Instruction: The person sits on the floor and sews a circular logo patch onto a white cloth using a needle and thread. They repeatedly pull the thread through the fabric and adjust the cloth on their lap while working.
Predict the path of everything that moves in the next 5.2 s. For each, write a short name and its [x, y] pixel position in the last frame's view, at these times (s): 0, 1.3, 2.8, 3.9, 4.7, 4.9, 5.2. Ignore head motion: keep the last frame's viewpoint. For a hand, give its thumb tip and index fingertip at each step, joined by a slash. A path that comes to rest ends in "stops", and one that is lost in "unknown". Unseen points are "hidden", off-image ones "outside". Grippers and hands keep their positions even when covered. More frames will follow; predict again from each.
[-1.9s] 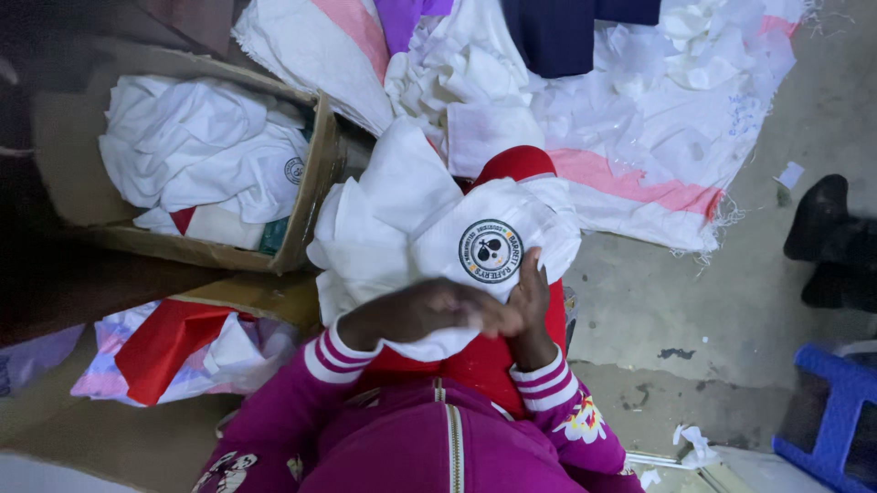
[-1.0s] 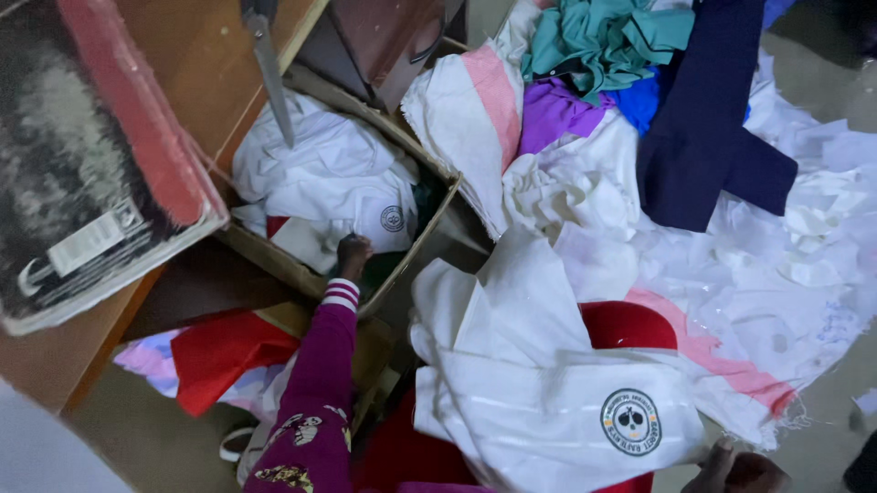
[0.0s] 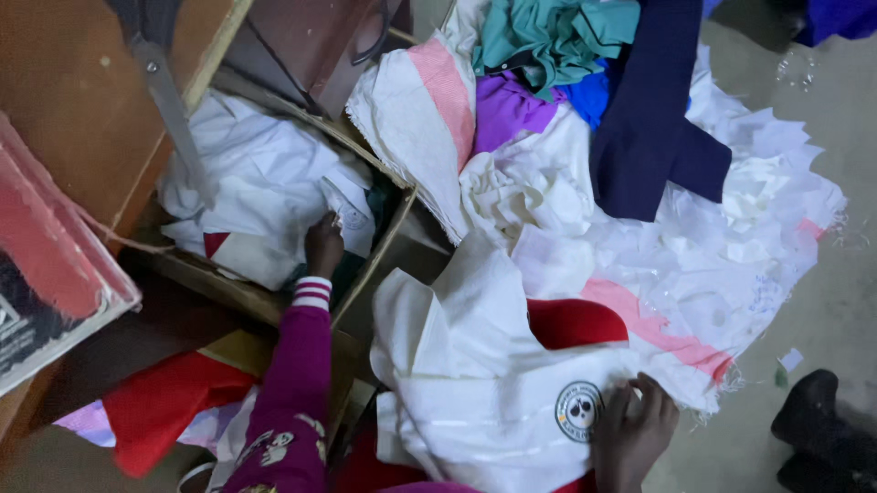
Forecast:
white cloth with round logo: [493, 383] [676, 479] stops
white cloth with round logo: [288, 192] [460, 398] [470, 403] [469, 405] [480, 406] [474, 398] [468, 407]
small thread snips: hidden outside [537, 456] [548, 455] [551, 460] outside [542, 479]
left hand: [337, 226]/[340, 218] outside [543, 477]/[564, 435] [543, 467]/[558, 453] [550, 485]/[562, 458] outside/[554, 485] outside/[554, 478]
right hand: [629, 392]/[637, 387] [621, 479]/[608, 475] [558, 468]/[569, 423] [563, 450]/[572, 407] [573, 459]/[564, 426] [574, 445]/[552, 420] [570, 448]/[549, 416]

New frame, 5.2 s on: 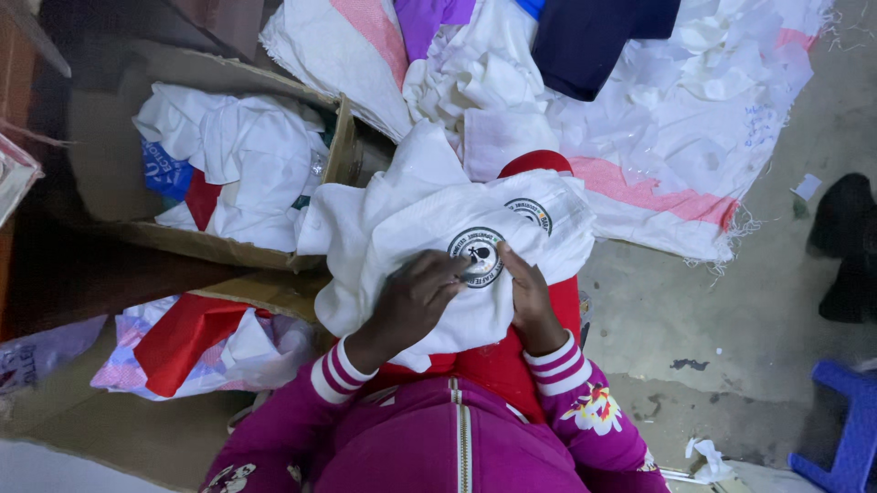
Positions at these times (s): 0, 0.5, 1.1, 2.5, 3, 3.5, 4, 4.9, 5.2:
white cloth with round logo: [428, 271] [427, 268] [426, 266] [428, 265] [428, 266] [429, 265] [434, 264] stops
small thread snips: [460, 274] [466, 269] [468, 275] [469, 267] [468, 268] [467, 257] [428, 231] [480, 256] [457, 255]
left hand: [464, 291]/[472, 272] [472, 291]/[469, 271] [474, 294]/[471, 275] [473, 289]/[475, 275] [471, 287]/[473, 272] [493, 267]/[490, 243] [457, 240]/[458, 246] [488, 263]/[486, 257] [478, 258]/[481, 268]
right hand: [502, 259]/[483, 242] [503, 267]/[490, 247] [505, 275]/[497, 253] [516, 279]/[510, 258] [515, 276]/[512, 252] [518, 263]/[517, 238] [528, 257]/[515, 235] [507, 265]/[507, 239] [540, 249]/[519, 229]

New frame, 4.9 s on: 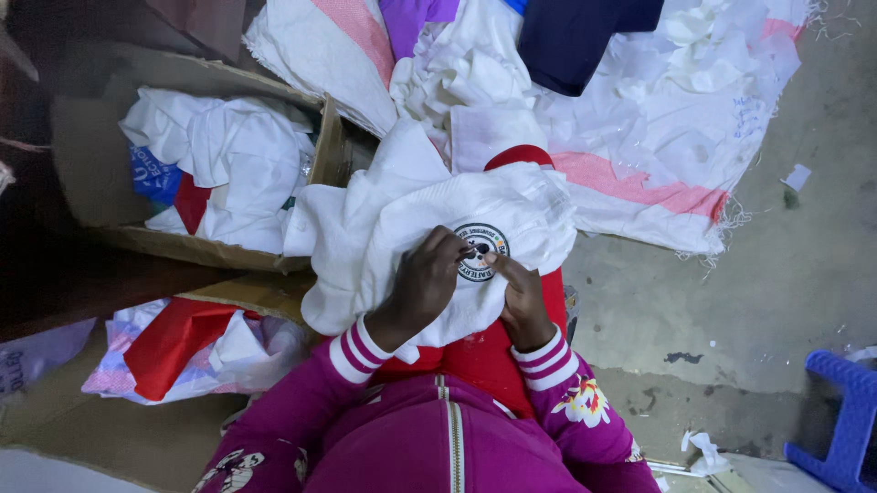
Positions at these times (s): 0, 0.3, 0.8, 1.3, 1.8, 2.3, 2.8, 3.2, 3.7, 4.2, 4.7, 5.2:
small thread snips: [462, 255] [436, 253] [464, 273] [400, 222] [459, 283] [463, 282] [422, 264] [445, 274] [449, 265] [457, 260] stops
left hand: [470, 261]/[468, 255] [456, 256]/[461, 266] [476, 279]/[483, 273] [412, 236]/[406, 240] [460, 310]/[459, 275] [471, 305]/[472, 276] [433, 291]/[426, 264] [448, 296]/[446, 270] [445, 286]/[448, 254] [459, 281]/[454, 245] stops
right hand: [490, 263]/[490, 237] [522, 246]/[501, 227] [529, 248]/[501, 230] [512, 247]/[503, 222] [501, 248]/[511, 222] [501, 247]/[512, 224] [508, 254]/[497, 244] [511, 248]/[483, 245] [518, 254]/[490, 251] [515, 264]/[492, 262] [512, 266]/[492, 268] [520, 273]/[501, 273]

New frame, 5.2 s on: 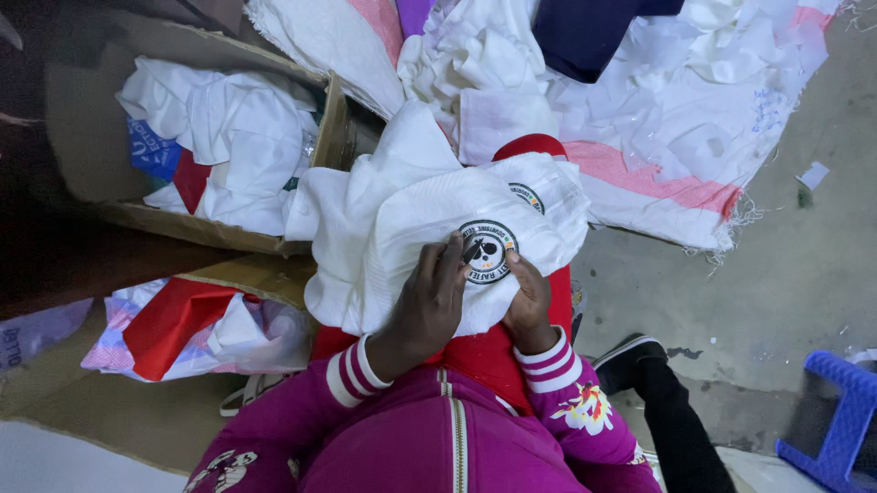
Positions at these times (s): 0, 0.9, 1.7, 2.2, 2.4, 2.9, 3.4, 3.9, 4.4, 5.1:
small thread snips: [467, 253] [465, 247] [472, 254] [442, 240] [444, 240] [442, 237] [443, 231] [443, 232] [461, 241] [467, 245]
left hand: [468, 275]/[464, 240] [466, 269]/[466, 247] [468, 275]/[472, 248] [439, 261]/[469, 244] [436, 259]/[469, 247] [462, 261]/[466, 256] [465, 259]/[469, 249] [466, 258]/[471, 246] [480, 272]/[485, 252] [478, 265]/[487, 257]
right hand: [529, 266]/[510, 266] [526, 265]/[509, 257] [521, 262]/[509, 248] [520, 259]/[512, 241] [517, 259]/[511, 238] [512, 255]/[509, 231] [508, 253]/[508, 225] [503, 252]/[508, 220] [506, 242]/[520, 202] [501, 243]/[516, 205]

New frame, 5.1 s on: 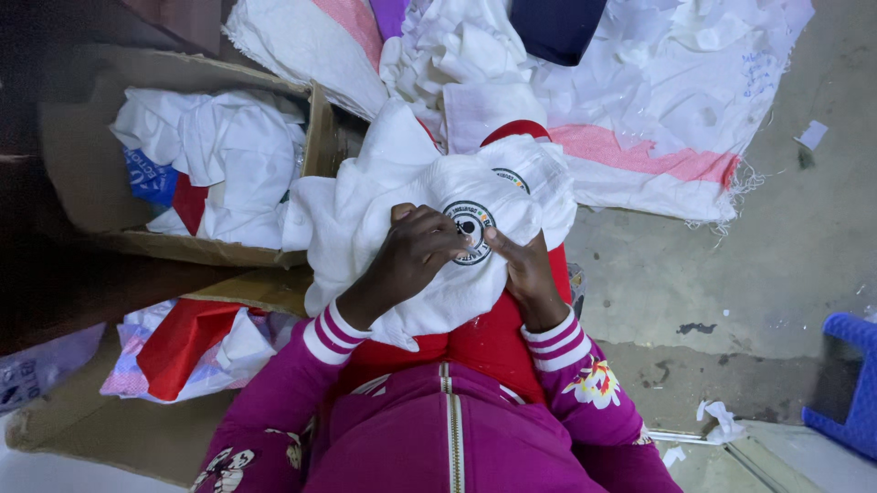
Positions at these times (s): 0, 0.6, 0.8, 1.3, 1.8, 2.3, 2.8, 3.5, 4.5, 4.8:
small thread snips: [452, 238] [461, 239] [452, 246] [476, 277] [467, 273] [480, 245] [432, 220] [490, 253] [429, 230] [440, 226]
left hand: [465, 257]/[474, 249] [460, 250]/[467, 236] [466, 263]/[465, 240] [466, 267]/[472, 254] [471, 281]/[494, 258] [492, 264]/[497, 230] [464, 230]/[468, 238] [487, 251]/[495, 247] [446, 242]/[461, 230] [466, 228]/[463, 216]
right hand: [485, 233]/[497, 193] [497, 235]/[502, 201] [512, 232]/[509, 207] [493, 247]/[498, 204] [513, 256]/[516, 218] [509, 230]/[506, 210] [500, 240]/[508, 202] [509, 248]/[507, 220] [537, 245]/[516, 211] [541, 249]/[517, 213]

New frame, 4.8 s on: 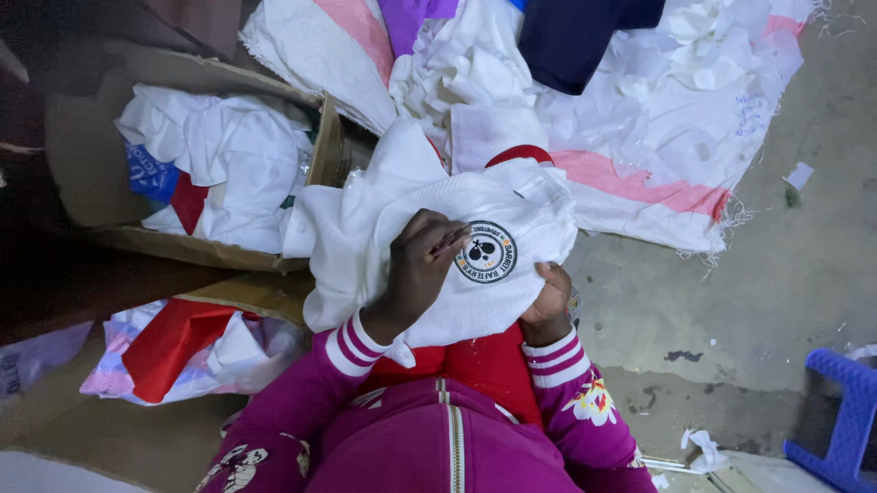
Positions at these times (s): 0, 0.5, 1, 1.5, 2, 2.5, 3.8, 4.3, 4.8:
white cloth with round logo: [432, 263] [434, 259] [436, 258] [436, 257] [427, 259] [433, 255] [435, 251] [435, 250] [434, 241]
small thread snips: [447, 241] [412, 217] [464, 249] [477, 269] [489, 289] [487, 320] hidden hidden hidden
left hand: [472, 244]/[470, 232] [445, 227]/[437, 218] [471, 263]/[473, 227] [481, 264]/[476, 237] [484, 275]/[502, 241] [485, 312]/[502, 297] [469, 233]/[474, 207] [456, 208]/[470, 211] [500, 317]/[520, 317]
right hand: [543, 269]/[521, 232] [544, 267]/[520, 229] [540, 263]/[515, 225] [532, 261]/[504, 230] [521, 251]/[505, 222] [553, 241]/[518, 226] [558, 245]/[524, 217] [558, 248]/[525, 218] [566, 237]/[544, 208]

